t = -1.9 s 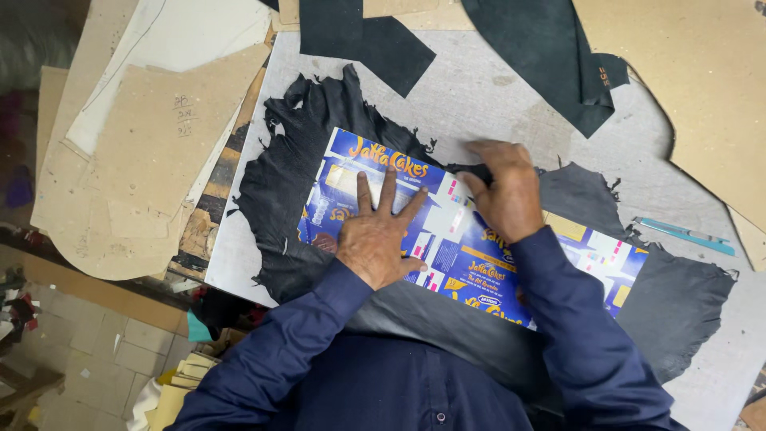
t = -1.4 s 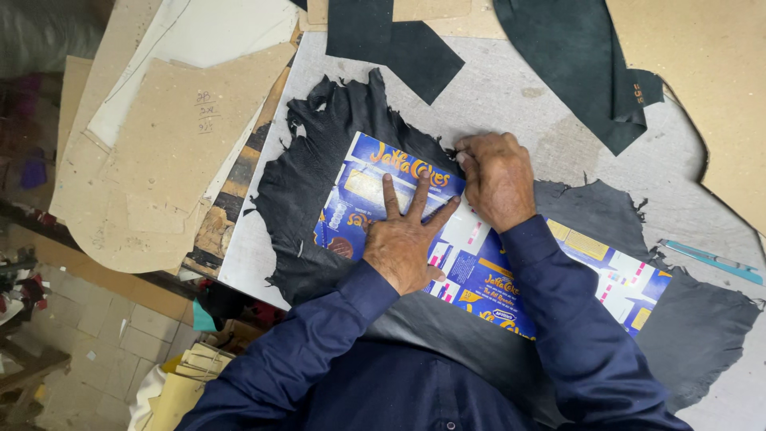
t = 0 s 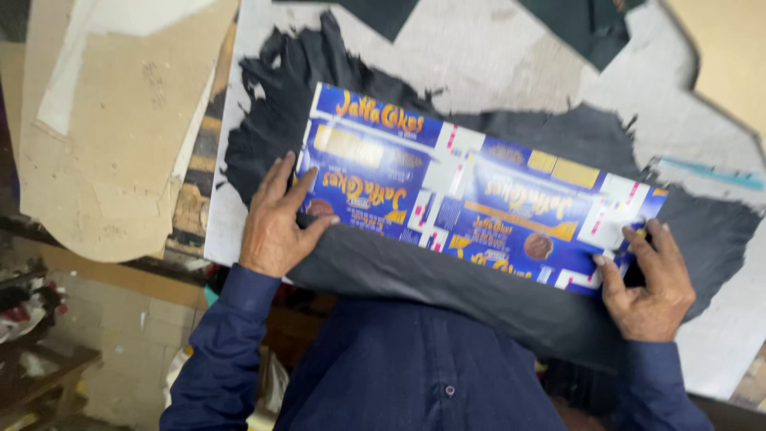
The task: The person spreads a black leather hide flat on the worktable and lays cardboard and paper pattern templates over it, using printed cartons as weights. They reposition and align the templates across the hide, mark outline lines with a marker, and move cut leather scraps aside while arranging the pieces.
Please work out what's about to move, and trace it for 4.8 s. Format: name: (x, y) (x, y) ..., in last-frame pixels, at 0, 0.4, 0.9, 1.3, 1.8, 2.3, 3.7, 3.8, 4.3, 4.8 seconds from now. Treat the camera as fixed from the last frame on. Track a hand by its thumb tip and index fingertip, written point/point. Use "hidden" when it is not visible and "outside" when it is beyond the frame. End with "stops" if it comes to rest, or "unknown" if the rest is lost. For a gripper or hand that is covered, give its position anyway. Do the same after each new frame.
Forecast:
black leather hide: (443, 269) (443, 269) (443, 269) (443, 269) (443, 269) (474, 195) (462, 168) (462, 158) (467, 154) (486, 145)
blue Jaffa Cakes carton template: (467, 192) (467, 186) (471, 174) (491, 171) (487, 223) (456, 233) (456, 233) (456, 233) (456, 233) (464, 225)
left hand: (333, 220)/(309, 170) (323, 226)/(308, 189) (327, 220)/(306, 196) (315, 233)/(306, 210) (303, 292)/(305, 272) (290, 142)/(260, 106) (235, 16)/(221, 21) (243, 6)/(228, 8) (270, 22)/(239, 20) (326, 273)/(322, 241)
right hand: (601, 260)/(630, 232) (589, 272)/(610, 250) (581, 246)/(589, 229) (580, 293)/(605, 273) (570, 344)/(593, 329) (653, 256)/(679, 243) (687, 155)/(710, 160) (688, 135)/(712, 143) (673, 136)/(692, 144) (568, 327)/(608, 309)

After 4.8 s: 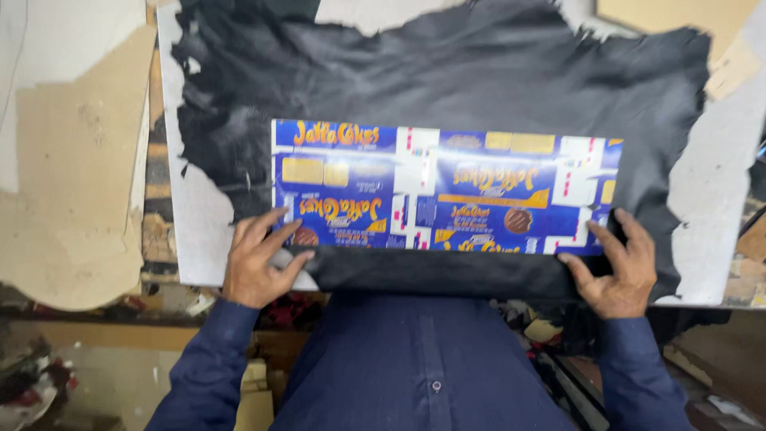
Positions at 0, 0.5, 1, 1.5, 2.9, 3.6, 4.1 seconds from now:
blue Jaffa Cakes carton template: (443, 192) (463, 168) (470, 170) (431, 185) (535, 166) stops
left hand: (309, 256)/(297, 223) (313, 244)/(296, 218) (301, 241)/(294, 222) (283, 241)/(279, 227) (631, 24)/outside outside outside
right hand: (561, 258)/(594, 228) (578, 260)/(601, 233) (572, 256)/(599, 230) (557, 251)/(591, 228) outside outside outside

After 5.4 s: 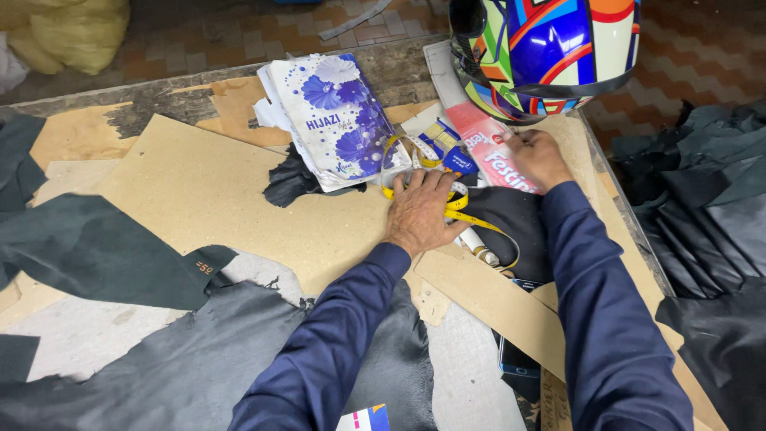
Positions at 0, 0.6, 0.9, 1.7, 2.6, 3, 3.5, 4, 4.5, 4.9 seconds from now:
long curved white template: (461, 102) (420, 121) (370, 63) (322, 110) (498, 187) (433, 312) outside outside (223, 380) (234, 372)
yellow measuring tape: (455, 210) (400, 222) stops
bunch of pink Festini and blue carton pieces: (485, 150) (456, 168) (406, 147) (318, 160) (354, 145) (346, 148) stops
left hand: (469, 225)/(452, 174) (480, 181)/(464, 178) (417, 174)/(407, 154) (309, 167)/(293, 151) (355, 194)/(326, 193) outside/(380, 390) outside outside outside outside
right hand: (500, 131)/(511, 144) (479, 160)/(470, 167) (452, 126)/(450, 119) (488, 164)/(488, 152) (552, 345)/(535, 330) (430, 419)/(423, 388) outside (454, 408)/(463, 375) (394, 353)/(389, 338) (407, 373)/(411, 345)

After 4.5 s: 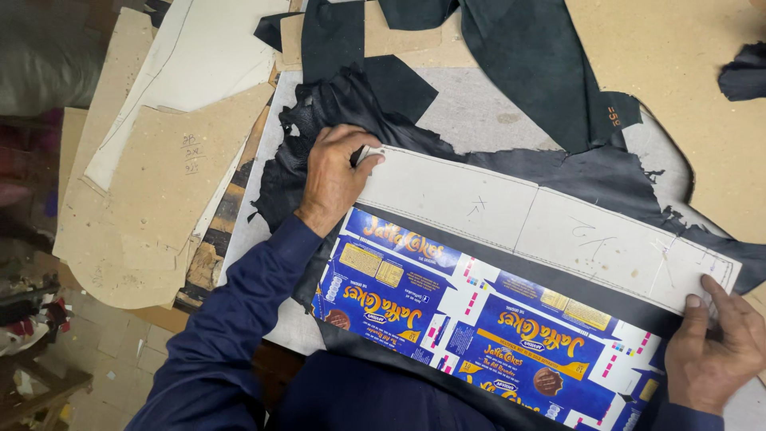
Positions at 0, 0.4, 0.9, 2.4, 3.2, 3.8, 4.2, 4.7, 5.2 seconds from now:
blue Jaffa Cakes carton template: (485, 326) (485, 326) (485, 326) (473, 309) (477, 304) (468, 292) stops
long curved white template: (529, 221) (520, 217) (506, 214) (499, 207) stops
large dark green numbered leather piece: (539, 66) (539, 66) (539, 66) (539, 66) (539, 66) (526, 37) (527, 21) (507, 18) (507, 18)
dark green leather strip: (333, 40) (333, 40) (333, 40) (333, 40) (333, 40) (333, 40) (333, 28) (320, 25) outside
left hand: (378, 158)/(373, 146) (355, 206)/(351, 166) (337, 195)/(345, 167) (332, 335)/(340, 263) (337, 320)/(341, 257) (358, 199)/(347, 168) (341, 59)/(294, 28) (320, 22)/(323, 4) outside
right hand: (690, 305)/(703, 292) (648, 320)/(681, 305) (654, 313)/(678, 291) (581, 407)/(639, 381) (583, 407)/(636, 381) (607, 154)/(647, 121) (643, 71)/(644, 56) (613, 211)/(614, 196) (585, 195)/(588, 181)

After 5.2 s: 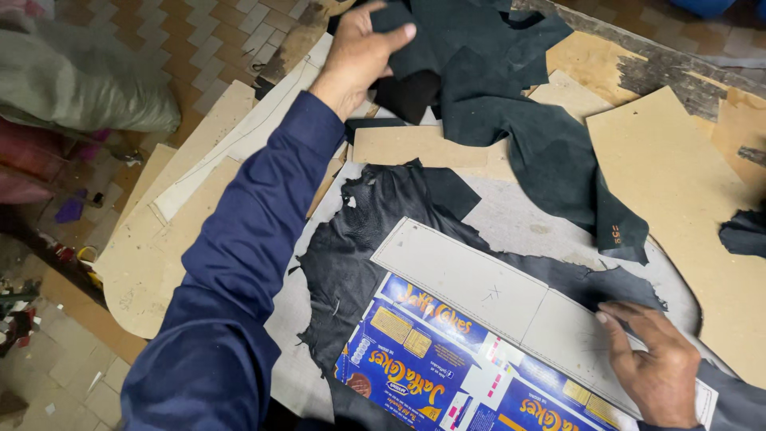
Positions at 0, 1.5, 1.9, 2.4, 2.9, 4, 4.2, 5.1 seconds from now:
black leather hide: (479, 329) (479, 329) (485, 330) (486, 333) (479, 329) (480, 334) (480, 334) (499, 341)
long curved white template: (535, 317) (535, 317) (535, 317) (535, 317) (535, 317) (519, 313) stops
small angular dark green leather piece: (452, 192) (438, 144) stops
large brown cardboard template: (682, 198) (682, 198) (682, 198) (682, 198) (682, 198) (725, 272) (716, 251) (729, 267)
left hand: (412, 32)/(406, 13) (392, 81)/(371, 38) (389, 190)/(387, 175) (389, 184)/(383, 173) (392, 184)/(378, 166) (381, 265)/(380, 236) stops
right hand: (606, 317)/(610, 305) (474, 156)/(467, 141) (460, 232)/(466, 203) (455, 238)/(467, 215) (503, 224)/(504, 221) (744, 401)/outside (757, 374)/outside outside

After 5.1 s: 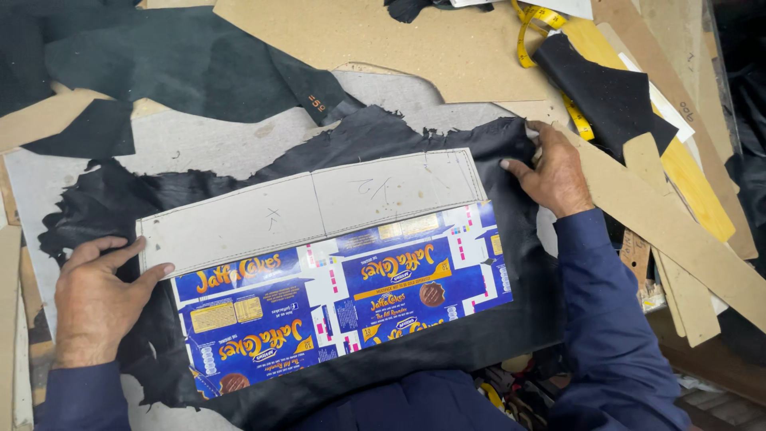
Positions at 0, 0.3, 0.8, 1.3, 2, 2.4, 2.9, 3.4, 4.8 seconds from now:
long curved white template: (317, 204) (318, 205) (317, 205) (317, 204) (321, 203) (326, 199) (331, 194) (336, 191) (308, 206)
teal utility knife: hidden hidden (505, 137) (592, 123) (511, 152) (515, 147) (511, 163) (513, 173) hidden
left hand: (166, 271)/(137, 247) (169, 270)/(141, 243) (170, 270)/(142, 242) (166, 277)/(137, 248) (166, 284)/(147, 249) (160, 279)/(144, 243) (153, 280)/(150, 242) (155, 277)/(148, 238) (128, 279)/(77, 201)
right hand: (511, 158)/(530, 125) (510, 158)/(521, 130) (530, 165)/(523, 133) (545, 152)/(548, 150) (476, 184)/(499, 175) (477, 183)/(501, 176) (478, 176)/(500, 174) (483, 173)/(488, 167) unknown

